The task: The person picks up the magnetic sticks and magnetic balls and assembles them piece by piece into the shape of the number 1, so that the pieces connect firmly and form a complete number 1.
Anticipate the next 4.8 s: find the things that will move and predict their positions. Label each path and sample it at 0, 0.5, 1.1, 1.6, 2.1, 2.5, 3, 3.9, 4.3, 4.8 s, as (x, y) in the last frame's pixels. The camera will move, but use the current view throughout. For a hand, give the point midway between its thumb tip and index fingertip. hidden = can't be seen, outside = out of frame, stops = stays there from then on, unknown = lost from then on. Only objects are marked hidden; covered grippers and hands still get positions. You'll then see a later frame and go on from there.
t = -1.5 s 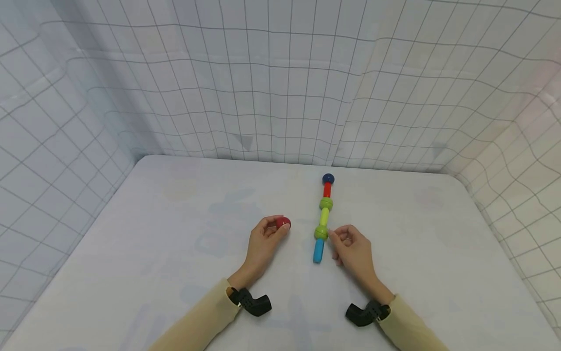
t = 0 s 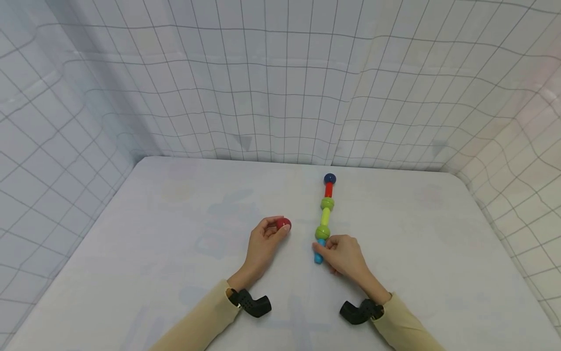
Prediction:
red magnetic ball: (284, 225) (290, 228) (301, 243) (308, 254) (309, 257) (314, 261) (316, 263) (321, 264) stops
left hand: (278, 223) (282, 227) (292, 244) (300, 254) (303, 256) (307, 262) (310, 264) (316, 265) stops

